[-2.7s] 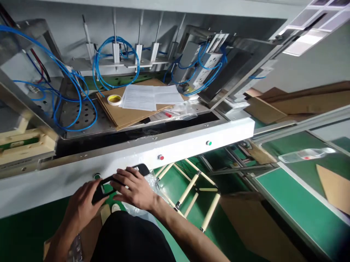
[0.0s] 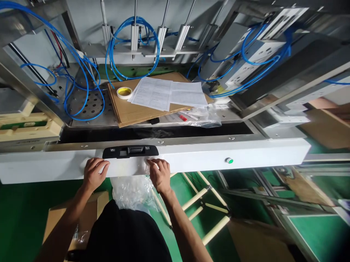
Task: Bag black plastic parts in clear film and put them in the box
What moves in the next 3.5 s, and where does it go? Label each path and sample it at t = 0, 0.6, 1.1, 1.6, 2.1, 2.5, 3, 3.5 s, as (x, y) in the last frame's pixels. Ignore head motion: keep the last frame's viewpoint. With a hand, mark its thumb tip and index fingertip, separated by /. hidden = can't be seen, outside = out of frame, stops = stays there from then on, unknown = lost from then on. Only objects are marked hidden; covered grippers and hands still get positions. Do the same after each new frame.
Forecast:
clear film bag: (139, 153) (141, 151) (141, 143) stops
left hand: (107, 162)/(109, 164) (105, 155)/(105, 159) (106, 154)/(104, 153) (104, 153)/(104, 152) (118, 158)/(124, 150) stops
right hand: (152, 164)/(146, 159) (156, 153)/(151, 149) (145, 157)/(141, 149) (122, 156)/(128, 141) (120, 161)/(127, 147) (131, 156)/(127, 149) (127, 152)/(131, 149) (132, 157)/(129, 143)

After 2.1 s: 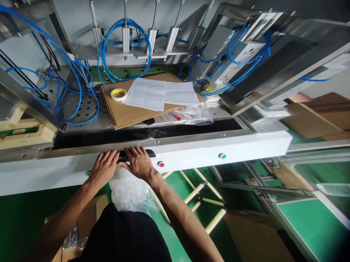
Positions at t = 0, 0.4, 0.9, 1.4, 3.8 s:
right hand: (118, 164)/(124, 149) (128, 158)/(124, 151) (124, 154)/(128, 151) (129, 158)/(126, 145) unknown

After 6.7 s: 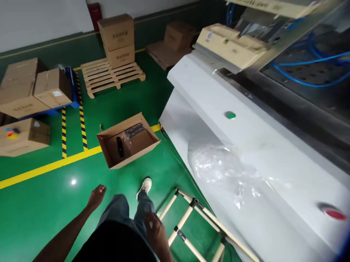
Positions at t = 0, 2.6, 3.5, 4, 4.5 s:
black plastic part: (120, 147) (181, 137) outside (302, 131) outside
clear film bag: hidden outside outside outside (253, 195)
left hand: (106, 185)/(106, 186) (176, 138)/(175, 143) (317, 116)/(317, 120) (271, 127)/(275, 138) (324, 101)/(322, 110)

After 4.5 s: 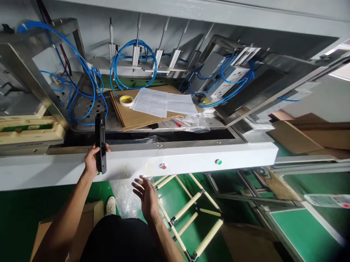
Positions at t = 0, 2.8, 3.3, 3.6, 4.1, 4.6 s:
black plastic part: (101, 143) (52, 119) (57, 122) (43, 126) (43, 126) hidden
right hand: (143, 175)/(140, 176) (24, 105)/(29, 105) (26, 132)/(25, 120) (31, 166)/(28, 155) (181, 168)/(184, 163) (215, 169)/(220, 166)

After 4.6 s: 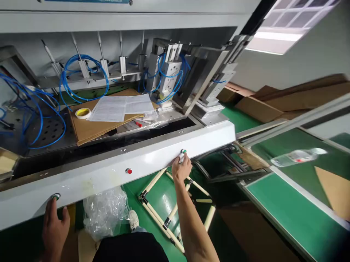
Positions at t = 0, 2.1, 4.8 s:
right hand: (180, 157)/(185, 152) (126, 174)/(126, 167) (107, 226)/(109, 223)

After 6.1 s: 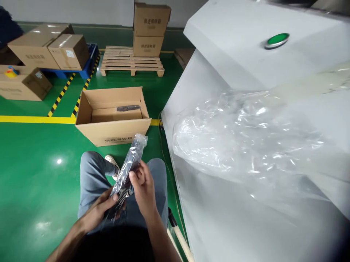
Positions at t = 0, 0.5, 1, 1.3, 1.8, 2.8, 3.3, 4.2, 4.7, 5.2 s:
black plastic part in clear bag: (126, 177) (126, 185) (127, 177) (127, 178) (127, 182) (69, 151) (61, 157) (130, 191) (130, 188) (128, 185)
left hand: (118, 192)/(123, 201) (114, 188)/(128, 195) (125, 168)/(123, 166) (124, 168)/(125, 167) (125, 169)/(131, 180) (73, 172)/(102, 153) (74, 175)/(101, 154) (121, 200)/(134, 207) (122, 208)/(130, 199) (119, 202)/(128, 196)
right hand: (131, 169)/(133, 158) (133, 168)/(131, 164) (126, 178)/(127, 170) (127, 179)/(128, 169) (136, 161)/(132, 160) (119, 185)/(114, 178) (119, 184)/(115, 187) (142, 166)/(144, 152) (148, 164)/(152, 156) (153, 161)/(154, 147)

